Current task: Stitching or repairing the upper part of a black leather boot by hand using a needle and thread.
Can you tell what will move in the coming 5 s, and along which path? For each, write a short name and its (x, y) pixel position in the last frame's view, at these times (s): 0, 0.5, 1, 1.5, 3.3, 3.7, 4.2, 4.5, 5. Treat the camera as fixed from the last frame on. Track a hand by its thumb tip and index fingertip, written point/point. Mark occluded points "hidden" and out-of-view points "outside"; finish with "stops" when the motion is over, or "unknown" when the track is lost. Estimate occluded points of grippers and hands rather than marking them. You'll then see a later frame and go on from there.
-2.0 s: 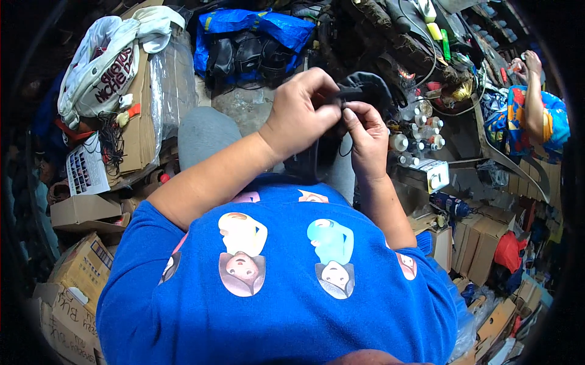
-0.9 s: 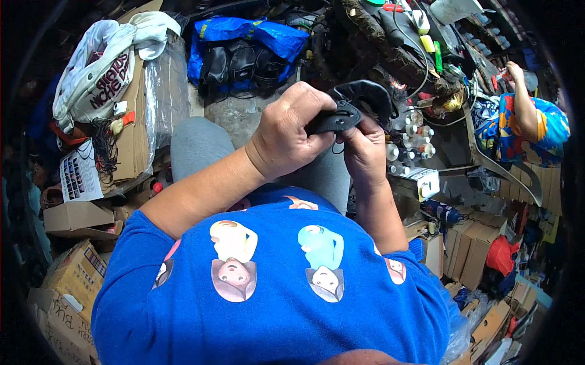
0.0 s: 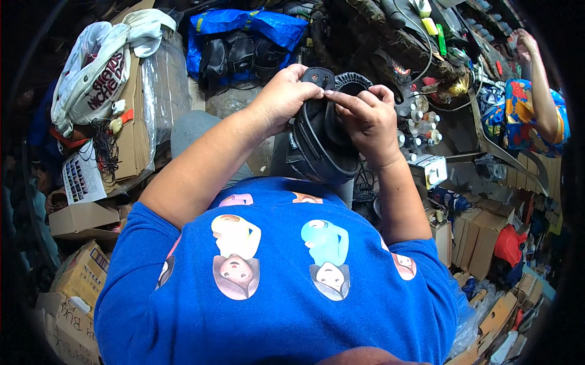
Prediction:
black leather boot upper: (324, 130) (315, 134) (309, 134) (303, 134) (322, 135) (353, 111) (354, 112) (351, 106) (349, 106)
needle with black thread: (325, 94) (336, 107) (333, 107) (329, 106) (341, 97) (354, 141) (351, 144) (345, 133) (348, 131)
left hand: (321, 92)/(322, 80) (318, 96)/(325, 95) (317, 99)/(322, 99) (312, 98)/(317, 98) (331, 102)/(327, 94) (328, 129)/(341, 105) (328, 136)/(343, 113) (328, 128)/(339, 104) (322, 122)/(335, 100)
right hand: (344, 109)/(331, 96) (356, 115)/(345, 109) (346, 115)/(343, 106) (341, 117)/(342, 111) (346, 104)/(347, 97) (351, 120)/(349, 109) (352, 121)/(349, 109) (353, 118)/(347, 106) (350, 121)/(350, 113)

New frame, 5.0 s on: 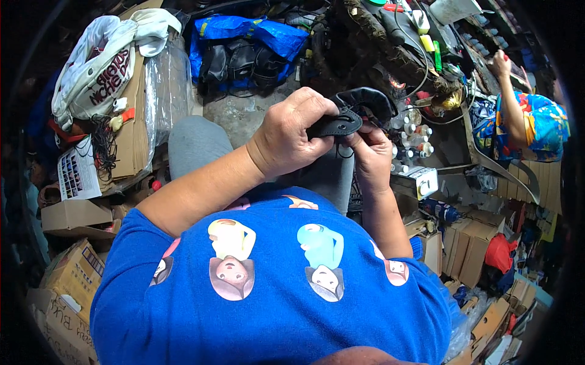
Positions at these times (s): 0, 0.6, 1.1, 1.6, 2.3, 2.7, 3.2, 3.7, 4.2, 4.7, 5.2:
black leather boot upper: (347, 117) (344, 122) (349, 123) (346, 119) (316, 140) (312, 147) (349, 128) (351, 125) stops
needle with black thread: (345, 141) (347, 141) (346, 153) (342, 142) (346, 109) (337, 116) (345, 136) (353, 156) (353, 151) (353, 150) (350, 138)
left hand: (321, 131)/(335, 111) (325, 134)/(334, 115) (327, 141)/(340, 122) (324, 135)/(336, 116) (328, 107)/(334, 100) (326, 116)/(329, 107) (325, 140)/(343, 127) (327, 138)/(341, 123) (330, 137)/(339, 125) (332, 135)/(343, 121) (330, 131)/(339, 118)

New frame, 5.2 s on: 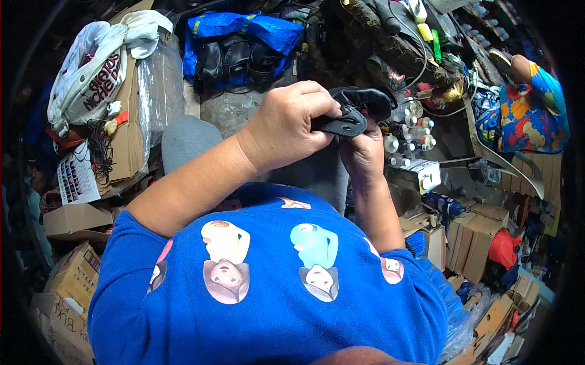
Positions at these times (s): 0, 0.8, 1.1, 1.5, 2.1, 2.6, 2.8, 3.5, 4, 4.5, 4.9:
black leather boot upper: (347, 117) (323, 140) (323, 139) (337, 128) (318, 140) (309, 145) (298, 148) (300, 143) stops
needle with black thread: (346, 133) (338, 111) (337, 112) (344, 136) (333, 106) (334, 112) (319, 118) (329, 126) (328, 125) (325, 130) (327, 131)
left hand: (323, 127)/(333, 113) (323, 109)/(323, 103) (325, 111)/(322, 103) (324, 131)/(330, 116) (317, 108)/(321, 100) (317, 108)/(322, 102) (316, 108)/(322, 108) (314, 109)/(314, 112) stops
right hand: (344, 127)/(347, 111) (341, 125)/(336, 109) (338, 127)/(334, 110) (342, 122)/(339, 111) (339, 123)/(336, 109) (342, 123)/(339, 103) (339, 132)/(326, 122) (346, 137)/(334, 129) (345, 136)/(331, 125) (348, 141)/(330, 134) (351, 142)/(332, 136)

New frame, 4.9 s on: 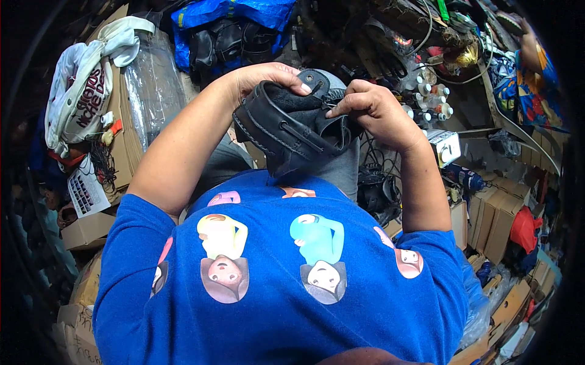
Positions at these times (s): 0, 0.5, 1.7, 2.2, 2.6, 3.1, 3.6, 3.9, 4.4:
black leather boot upper: (295, 125) (296, 126) (324, 135) (342, 122) (346, 121) (345, 118) (342, 120) (316, 121) (303, 91)
needle with black thread: (326, 109) (325, 108) (350, 100) (362, 127) (363, 124) (363, 125) (368, 107) (330, 93) (343, 117)
left hand: (307, 91)/(312, 93) (308, 92)/(310, 94) (328, 106)/(330, 90) (327, 127)/(336, 110) (330, 123)/(339, 103) (331, 123)/(340, 103) (328, 114)/(335, 95) (302, 99)/(309, 85) (317, 102)/(338, 97)
right hand: (356, 118)/(332, 114) (351, 119)/(332, 111) (352, 106)/(351, 97) (355, 111)/(355, 97) (356, 112)/(355, 99) (355, 109)/(352, 100) (361, 108)/(364, 101) (348, 113)/(348, 99) (364, 117)/(361, 108)

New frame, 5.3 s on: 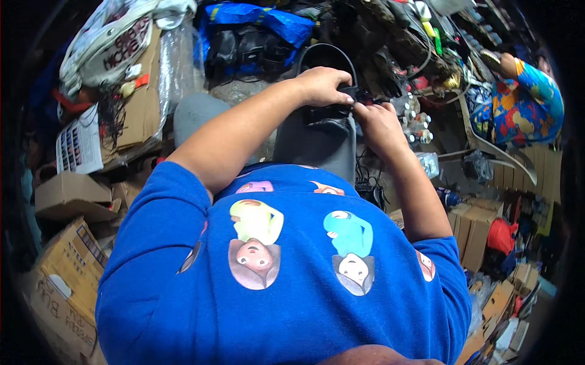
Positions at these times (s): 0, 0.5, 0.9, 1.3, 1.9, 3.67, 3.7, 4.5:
black leather boot upper: (326, 91) (299, 95) (280, 103) (281, 101) (264, 85) (282, 104) (282, 104) (292, 107)
needle with black thread: (354, 104) (409, 111) (449, 165) (330, 108) (304, 130) (307, 120) (307, 120) (327, 119)
left hand: (348, 102)/(345, 86) (317, 107)/(313, 96) (297, 112)/(300, 106) (305, 111)/(291, 98) (290, 65)/(274, 60) (286, 118)/(279, 109) (287, 117)/(279, 109) (295, 116)/(318, 110)
right hand: (363, 120)/(358, 115) (439, 121)/(429, 119) (461, 161)/(458, 159) (337, 120)/(337, 107) (313, 150)/(306, 150) (328, 127)/(318, 118) (327, 127)/(317, 119) (330, 122)/(327, 118)

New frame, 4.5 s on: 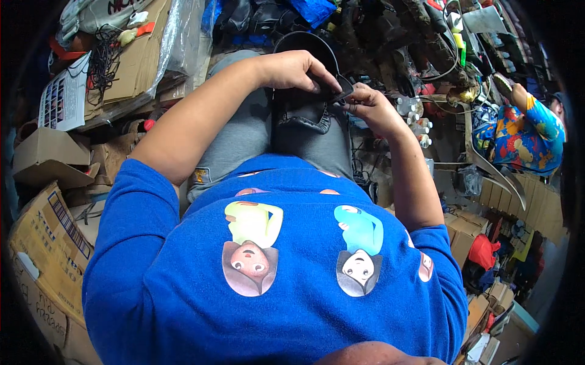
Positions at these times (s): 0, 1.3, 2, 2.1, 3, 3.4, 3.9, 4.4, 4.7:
black leather boot upper: (307, 84) (307, 83) (302, 80) (304, 81) (296, 80) (297, 74) (301, 80) stops
needle with black thread: (341, 103) (341, 97) (322, 95) (312, 90) (266, 73) (165, 19) (313, 90) (313, 92) (307, 91)
left hand: (309, 93)/(336, 92) (318, 94)/(337, 88) (307, 82)/(313, 71) (303, 85)/(307, 73) (244, 31)/(247, 33) (159, 28)/(166, 11) (297, 89)/(306, 85) (300, 91)/(307, 87) (294, 91)/(302, 85)
right hand: (344, 107)/(340, 102) (342, 100)/(339, 97) (325, 103)/(330, 89) (322, 109)/(328, 73) (309, 109)/(305, 65) (310, 108)/(305, 65) (338, 98)/(338, 77) (338, 97)/(335, 72) (322, 106)/(324, 83)

